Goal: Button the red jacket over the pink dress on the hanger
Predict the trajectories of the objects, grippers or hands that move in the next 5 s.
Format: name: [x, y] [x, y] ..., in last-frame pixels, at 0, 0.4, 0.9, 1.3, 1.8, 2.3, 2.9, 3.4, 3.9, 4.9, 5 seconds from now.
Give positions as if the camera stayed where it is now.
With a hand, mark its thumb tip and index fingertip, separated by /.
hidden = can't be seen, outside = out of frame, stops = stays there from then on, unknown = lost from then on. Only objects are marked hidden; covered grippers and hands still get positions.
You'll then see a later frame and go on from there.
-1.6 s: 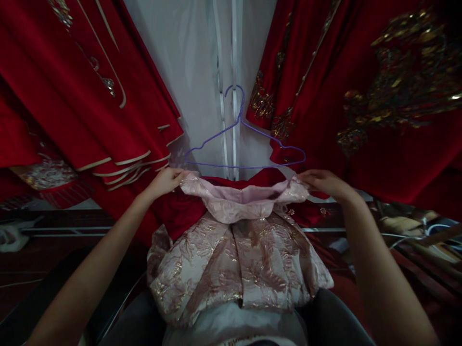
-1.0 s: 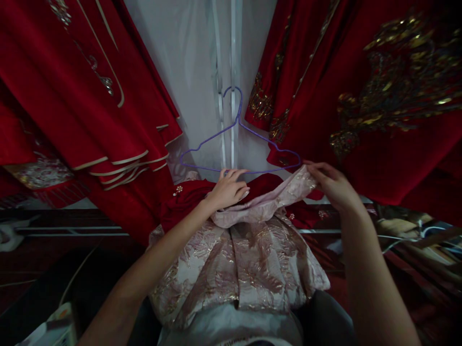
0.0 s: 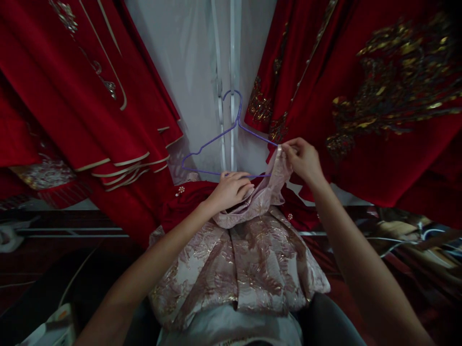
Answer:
pink brocade dress: [242, 248] [236, 244] [233, 247] [234, 247] [234, 249] [236, 252] [228, 266] stops
small red jacket: [186, 202] [186, 202] [186, 202] [186, 202] [183, 205] [206, 180] [222, 172] [233, 167] [239, 168] [237, 185] [236, 186]
purple wire hanger: [238, 139] [240, 138] [241, 138] [241, 138] [240, 139] [238, 137] [236, 123] stops
left hand: [251, 186]/[252, 188] [175, 156]/[179, 160] [169, 161]/[173, 166] [187, 152]/[193, 153] [179, 170]/[180, 171] [195, 130]/[197, 135] [205, 147]/[206, 154] [205, 150]/[206, 157] [211, 158]/[211, 156] [233, 182]/[231, 181] [233, 183]/[234, 181]
right hand: [285, 146]/[285, 148] [278, 143]/[282, 145] [275, 147]/[280, 146] [276, 146]/[283, 148] [276, 145]/[282, 148] [276, 148]/[286, 152] [257, 151]/[264, 154] [281, 146]/[279, 139] [303, 164]/[297, 156] [240, 184]/[239, 176] [241, 182]/[239, 175]

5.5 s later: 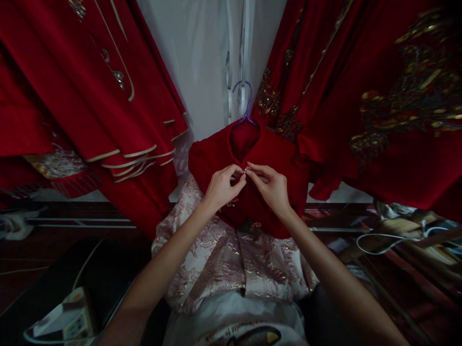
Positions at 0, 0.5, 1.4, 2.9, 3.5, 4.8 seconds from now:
left hand: [244, 178]/[247, 176] [245, 178]/[247, 180] [258, 183]/[260, 172] [223, 186]/[216, 182] [219, 184]/[221, 181] [228, 201]/[228, 197]
right hand: [251, 173]/[248, 164] [250, 176]/[247, 163] [276, 186]/[271, 172] [235, 188]/[235, 187] [229, 182]/[231, 183] [250, 195]/[243, 192]

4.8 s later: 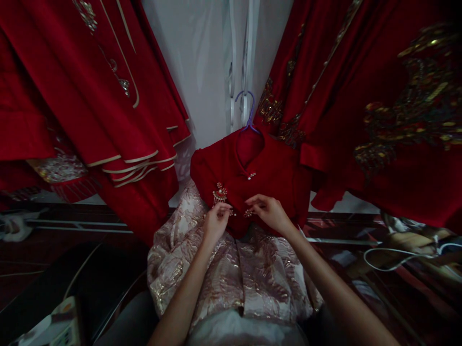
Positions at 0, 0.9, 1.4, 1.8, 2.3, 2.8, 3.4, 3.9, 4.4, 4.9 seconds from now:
left hand: [228, 209]/[229, 204] [231, 220]/[233, 217] [234, 222]/[233, 218] [233, 221]/[233, 217] [231, 220]/[232, 215] [234, 222]/[233, 218] [235, 221]/[233, 221] [221, 191]/[223, 190] [224, 192]/[222, 191] [242, 185]/[243, 180]
right hand: [251, 203]/[243, 201] [244, 226]/[245, 217] [236, 217]/[238, 215] [238, 216]/[237, 214] [240, 216]/[240, 212] [242, 226]/[240, 210] [238, 227]/[236, 218] [248, 229]/[248, 227] [247, 230]/[248, 227] [264, 241]/[258, 233]

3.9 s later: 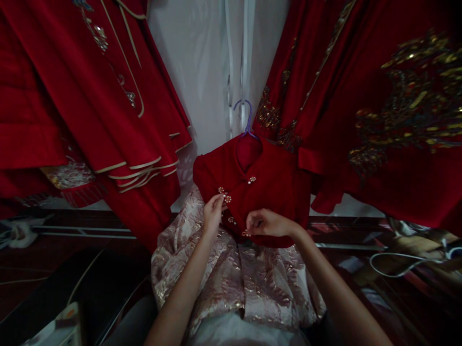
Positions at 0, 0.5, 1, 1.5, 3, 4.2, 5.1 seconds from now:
pink brocade dress: [238, 273] [238, 273] [238, 273] [238, 273] [238, 273] [238, 273] [243, 254]
small red jacket: [252, 190] [252, 191] [251, 193] [253, 194] [252, 191] [244, 165] [192, 208]
left hand: [222, 195]/[224, 195] [225, 197]/[223, 196] [242, 189]/[243, 185] [250, 183]/[248, 181] [244, 177]/[250, 180] [195, 161]/[195, 163] [203, 162]/[205, 158]
right hand: [249, 233]/[249, 231] [248, 234]/[249, 231] [264, 245]/[259, 237] [267, 243]/[261, 234] [261, 209]/[260, 208] [287, 150]/[291, 158] [301, 157]/[297, 156]

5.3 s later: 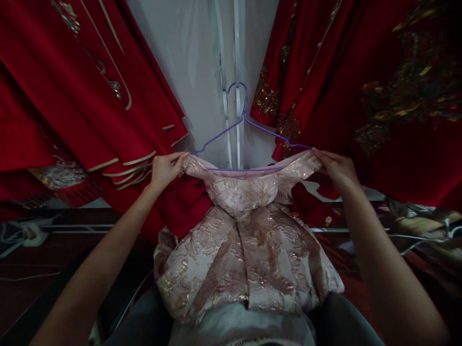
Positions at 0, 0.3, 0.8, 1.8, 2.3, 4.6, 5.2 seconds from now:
small red jacket: [188, 202] [188, 202] [188, 202] [188, 202] [188, 202] [196, 194] [197, 181]
left hand: [186, 157]/[186, 155] [194, 177]/[195, 178] [255, 183]/[254, 186] [258, 187]/[257, 190] [206, 156]/[209, 157] [200, 163]/[201, 164] [196, 149]/[199, 149]
right hand: [314, 153]/[312, 152] [313, 183]/[306, 184] [315, 171]/[310, 172] unknown

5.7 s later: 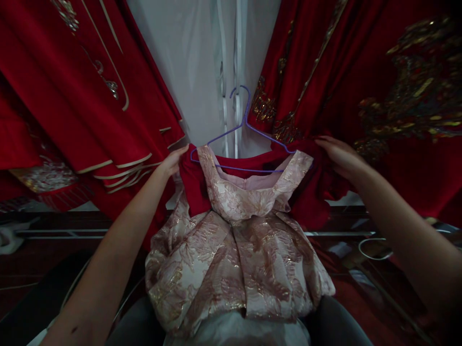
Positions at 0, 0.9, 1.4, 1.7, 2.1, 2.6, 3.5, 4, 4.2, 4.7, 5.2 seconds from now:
small red jacket: [245, 166] [246, 170] [245, 183] [248, 186] [248, 186] [247, 188] [248, 186] [249, 183] stops
left hand: [192, 147]/[194, 149] [228, 152]/[226, 151] [238, 183]/[239, 174] [241, 174]/[236, 170] [241, 176]/[242, 173] [248, 178]/[249, 176] [248, 176]/[253, 174] [243, 187]/[248, 176] [245, 190]/[251, 182] [241, 188]/[240, 183] [215, 184]/[218, 183]

